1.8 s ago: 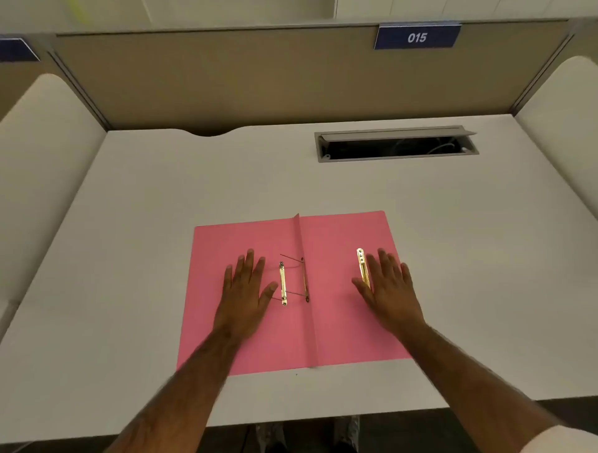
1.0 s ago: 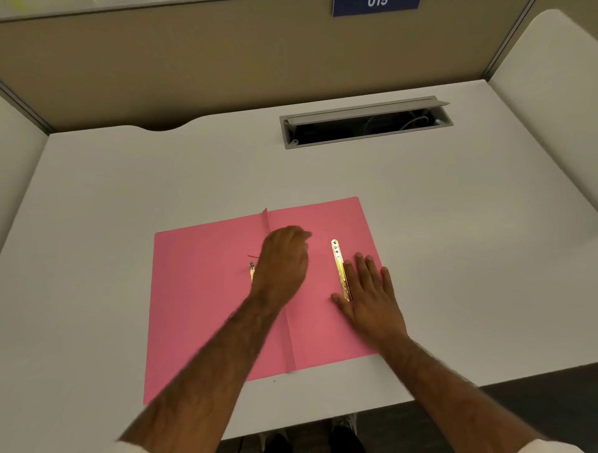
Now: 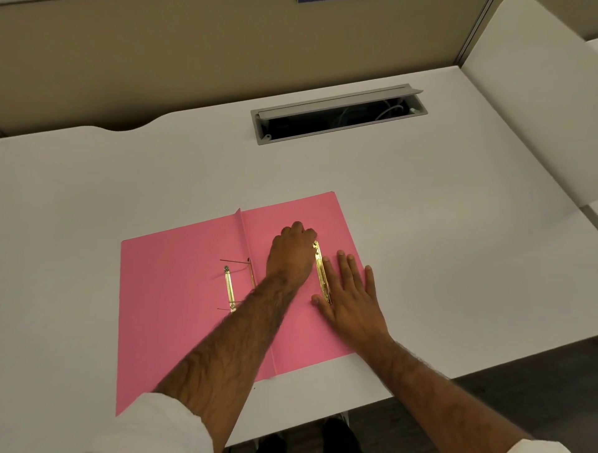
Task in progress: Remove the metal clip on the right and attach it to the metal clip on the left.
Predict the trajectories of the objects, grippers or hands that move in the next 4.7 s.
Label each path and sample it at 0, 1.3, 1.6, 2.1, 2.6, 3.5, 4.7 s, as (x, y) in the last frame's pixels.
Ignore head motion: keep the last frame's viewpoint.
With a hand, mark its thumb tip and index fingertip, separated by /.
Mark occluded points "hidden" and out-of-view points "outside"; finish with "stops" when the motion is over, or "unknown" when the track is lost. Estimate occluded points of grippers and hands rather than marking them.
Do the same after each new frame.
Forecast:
gold metal clip strip: (322, 272) (294, 271) (224, 277) (199, 281) (203, 286) (209, 281) (221, 279)
left hand: (308, 249)/(309, 234) (285, 236)/(285, 233) (210, 246)/(211, 235) (216, 270)/(215, 269) (215, 273)/(221, 272) (219, 270)/(225, 267) (239, 267)/(235, 267)
right hand: (316, 295)/(328, 259) (305, 291)/(302, 284) (242, 295)/(241, 295) (216, 295)/(218, 294) (235, 263)/(234, 259) (237, 258)/(235, 259) (248, 297)/(242, 295)

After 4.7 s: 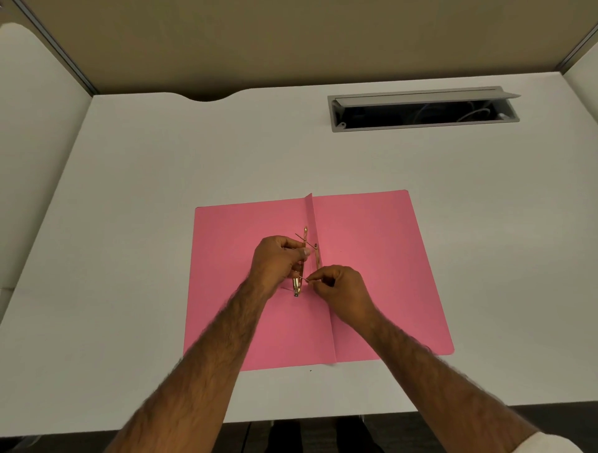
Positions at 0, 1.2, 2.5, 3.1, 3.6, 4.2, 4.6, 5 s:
gold metal clip strip: (302, 261) (310, 266) (323, 270) stops
left hand: (309, 252)/(303, 251) (314, 256)/(307, 255) (318, 269)/(318, 254) (324, 272)/(320, 257) (323, 273)/(320, 256) (322, 276)/(317, 259) (316, 280)/(315, 262) (314, 283)/(315, 262)
right hand: (313, 282)/(307, 279) (312, 283)/(308, 282) (328, 273)/(335, 275) (320, 248)/(316, 245) (323, 240)/(327, 241) (323, 237)/(321, 236) stops

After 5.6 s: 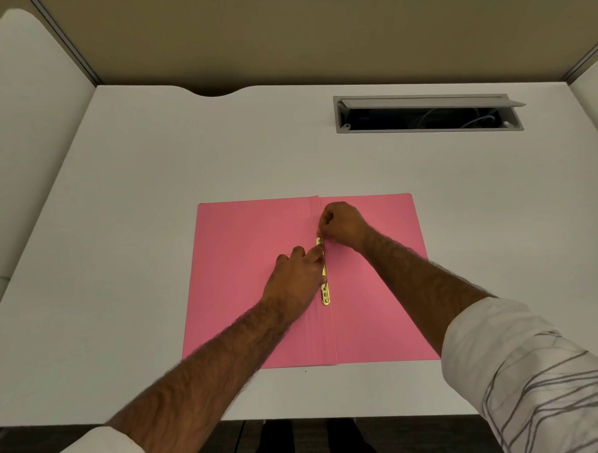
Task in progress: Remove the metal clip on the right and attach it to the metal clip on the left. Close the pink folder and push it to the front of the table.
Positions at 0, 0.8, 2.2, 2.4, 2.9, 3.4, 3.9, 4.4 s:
left hand: (314, 283)/(314, 261) (318, 279)/(320, 253) (322, 275)/(324, 237) (323, 275)/(325, 237) (321, 275)/(324, 238) (321, 278)/(322, 243) (216, 238)/(218, 223) (189, 209)/(197, 203)
right hand: (322, 232)/(323, 228) (328, 295)/(323, 282) (325, 313)/(326, 310) (323, 321)/(323, 311) (333, 328)/(331, 309) (319, 345)/(323, 303) (326, 327)/(333, 288) (318, 310)/(328, 277)

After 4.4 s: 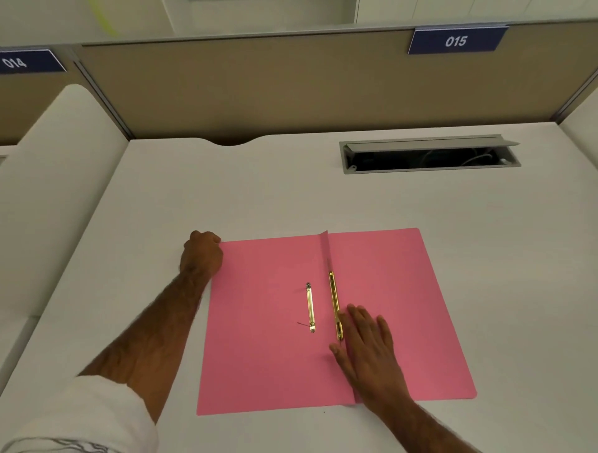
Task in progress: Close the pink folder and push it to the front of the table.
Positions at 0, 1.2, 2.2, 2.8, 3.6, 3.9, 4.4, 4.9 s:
pink paper folder: (332, 316) (409, 324) (405, 313) (397, 317) (310, 239) (280, 185) (271, 171) (274, 168)
left hand: (209, 247)/(216, 242) (279, 240)/(316, 228) (384, 338)/(362, 298) (359, 348)/(337, 329) (252, 268)/(261, 251) (233, 219)/(242, 202) (232, 193)/(236, 186) (238, 189)/(234, 185)
right hand: (335, 346)/(343, 312) (350, 285)/(343, 247) (454, 327)/(455, 309) (429, 346)/(443, 314) (363, 271)/(368, 248) (331, 207)/(336, 188) (311, 184)/(314, 172) (309, 182)/(316, 177)

